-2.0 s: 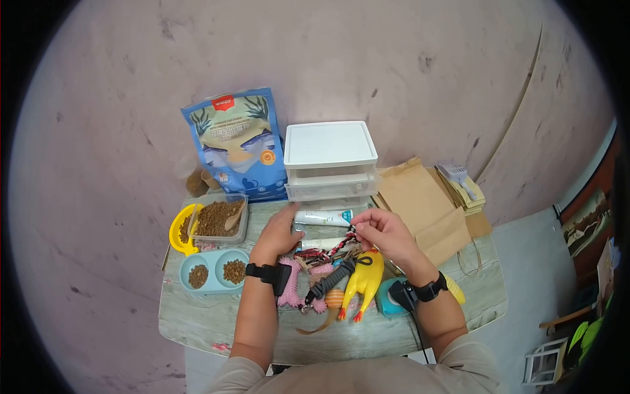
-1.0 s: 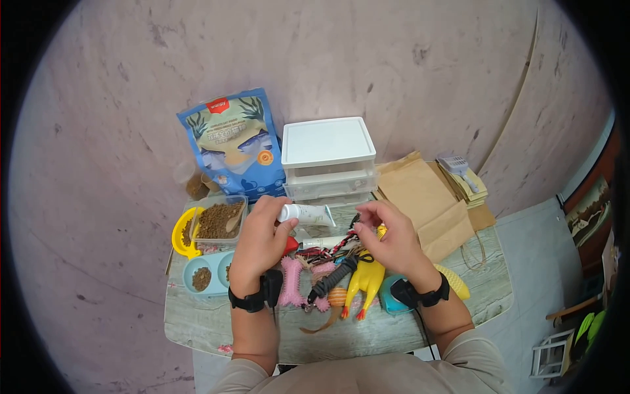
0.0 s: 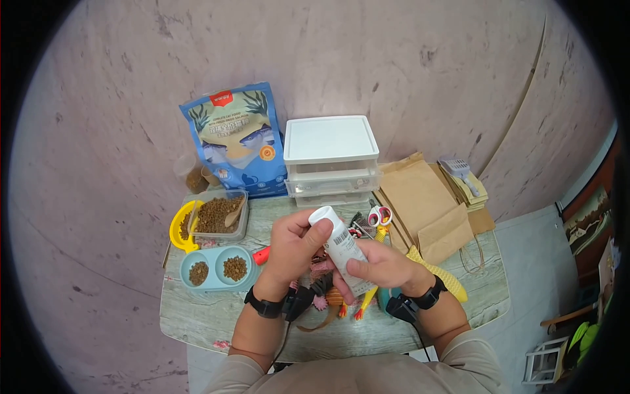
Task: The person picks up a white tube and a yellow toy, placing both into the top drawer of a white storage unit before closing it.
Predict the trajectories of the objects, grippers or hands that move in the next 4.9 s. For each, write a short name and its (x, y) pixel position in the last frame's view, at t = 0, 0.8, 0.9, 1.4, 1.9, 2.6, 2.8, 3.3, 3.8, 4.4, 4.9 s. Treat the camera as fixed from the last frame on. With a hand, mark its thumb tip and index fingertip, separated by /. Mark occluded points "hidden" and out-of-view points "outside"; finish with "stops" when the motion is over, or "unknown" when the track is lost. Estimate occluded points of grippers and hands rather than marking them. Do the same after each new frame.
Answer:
white tube with teal end: (343, 250) (320, 216) (325, 219) (332, 215) (330, 209) (258, 185) (266, 185) (320, 169) (329, 180) (333, 169) (333, 169)
left hand: (327, 224)/(336, 220) (301, 206)/(308, 195) (303, 212)/(311, 196) (318, 211)/(317, 198) (317, 207)/(311, 193) (227, 182)/(230, 177) (235, 182)/(237, 177) (269, 188)/(271, 181) (298, 208)/(286, 197) stops
right hand: (344, 268)/(335, 272) (369, 232)/(368, 191) (372, 228)/(369, 191) (365, 235)/(364, 207) (362, 227)/(371, 201) (352, 195)/(351, 184) (352, 205)/(353, 191) (328, 198)/(320, 165) (332, 187)/(334, 173) (315, 199)/(317, 185) (325, 240)/(325, 237)

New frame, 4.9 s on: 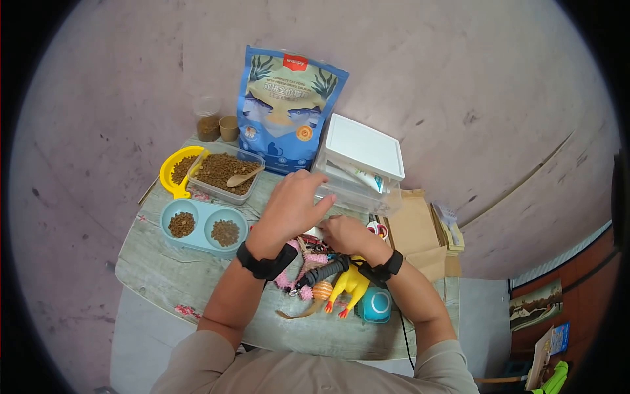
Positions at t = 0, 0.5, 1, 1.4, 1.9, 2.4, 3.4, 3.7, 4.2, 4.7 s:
plain cream-white tube: (317, 232) (324, 227) (355, 227) (345, 216) (355, 214) (356, 224) (347, 179) (344, 180) (348, 174) (352, 179)
left hand: (332, 199)/(324, 180) (327, 188)/(317, 171) (364, 218)/(355, 208) (333, 178)/(330, 188) (365, 202)/(355, 199) (370, 225)/(367, 208) (343, 202)/(341, 188) (340, 204)/(337, 187) (338, 202)/(334, 184) (325, 179)/(321, 173)
right hand: (327, 235)/(327, 233) (331, 241)/(325, 222) (359, 250)/(356, 232) (377, 234)/(374, 225) (386, 233)/(401, 219) (378, 246)/(390, 228) (372, 191)/(375, 186) (363, 187)/(367, 188) (364, 194)/(365, 186) (339, 258)/(336, 246)

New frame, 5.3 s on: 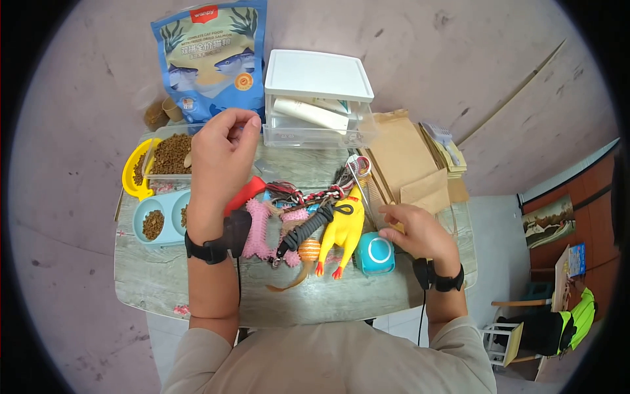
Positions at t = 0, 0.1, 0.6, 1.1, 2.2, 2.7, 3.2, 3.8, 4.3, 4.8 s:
blue treat sachet: (313, 209) (313, 209) (313, 209) (293, 205) (283, 183) (326, 172) (339, 193) (342, 206) (310, 183) (286, 162)
left hand: (256, 121)/(253, 120) (257, 121)/(254, 121) (269, 126)/(264, 125) (266, 126)/(261, 122) (254, 122)/(251, 120) (325, 158)/(320, 159) (336, 170)/(331, 175) (344, 174)/(337, 179) (291, 135)/(289, 145) (244, 109)/(248, 117)
right hand: (385, 232)/(383, 210) (384, 244)/(382, 220) (335, 224)/(332, 207) (307, 200)/(315, 193) (312, 192)/(314, 185) (340, 187)/(338, 175) (340, 194)/(331, 194) (339, 195)/(334, 190) (330, 204)/(326, 199) (327, 203)/(324, 200)

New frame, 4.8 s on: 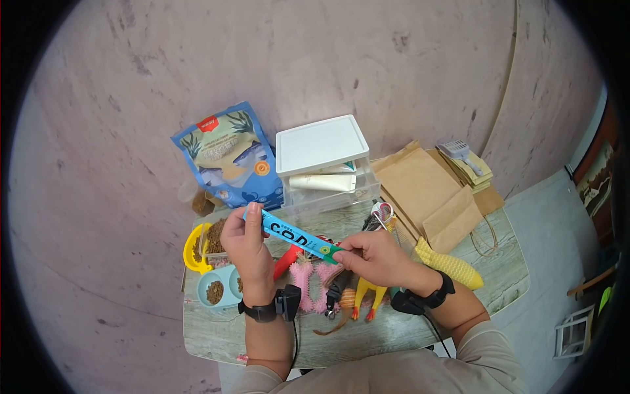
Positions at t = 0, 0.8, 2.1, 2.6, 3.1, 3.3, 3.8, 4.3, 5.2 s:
blue treat sachet: (293, 235) (320, 185) hidden hidden hidden hidden hidden hidden hidden
left hand: (251, 205)/(258, 208) (268, 203)/(281, 208) (271, 204)/(275, 209) (270, 206)/(273, 210) stops
right hand: (338, 259)/(338, 256) (354, 200)/(352, 190) (328, 202)/(326, 192) (330, 198)/(326, 194) (333, 211)/(329, 205) (337, 219)/(331, 213) (349, 281)/(347, 274) (365, 300)/(362, 289) (347, 292)/(332, 281)

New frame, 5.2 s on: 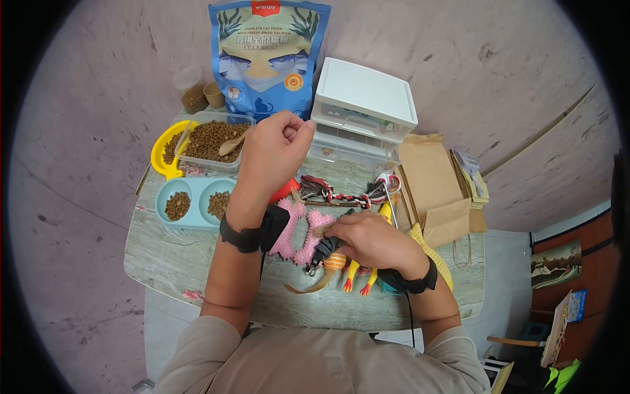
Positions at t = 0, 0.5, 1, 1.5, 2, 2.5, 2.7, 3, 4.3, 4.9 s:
coiled grey leash: (328, 246) (323, 249) (355, 198) (370, 209) (368, 196) (376, 196) (372, 216) (372, 222) (385, 220) (374, 193)
left hand: (311, 125)/(302, 133) (311, 125)/(302, 133) (324, 133)/(321, 139) (372, 170)/(367, 167) (374, 175)/(374, 174) (360, 162)/(362, 166) (369, 175)/(370, 171) (373, 181)/(374, 176) (376, 178)/(376, 175) (363, 160)/(361, 154)
right hand: (344, 253)/(332, 236) (340, 242)/(323, 235) (365, 199)/(361, 177) (381, 197)/(365, 182) (370, 208)/(377, 175) (378, 203)/(384, 169) (378, 204)/(380, 178) (385, 195)/(380, 183) (383, 196)/(389, 177) (370, 204)/(374, 173)

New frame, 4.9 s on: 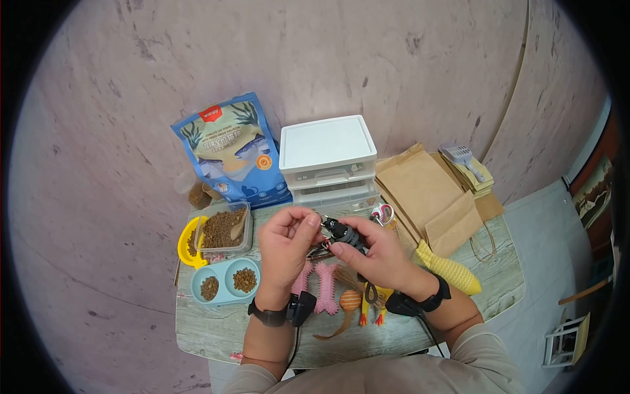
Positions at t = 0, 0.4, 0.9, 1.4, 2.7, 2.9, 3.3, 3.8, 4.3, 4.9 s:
coiled grey leash: (348, 237) (345, 237) (335, 239) (347, 243) (297, 221) (297, 216) (289, 208) (292, 207) (271, 208) (307, 212)
left hand: (315, 219)/(315, 214) (329, 226)/(327, 218) (296, 208)/(315, 217) (325, 219)/(335, 228) (290, 201)/(302, 205) (308, 206)/(310, 197) (332, 220)/(322, 207) (320, 219)/(312, 206) (311, 224)/(298, 210) (321, 218)/(341, 214)
right hand: (334, 252)/(334, 223) (333, 252)/(336, 219) (330, 260)/(334, 239) (329, 253)/(332, 229) (329, 257)/(330, 227) (332, 250)/(331, 221) (338, 247)/(340, 218) (338, 252)/(335, 234) (334, 260)/(332, 242) (333, 252)/(337, 223)

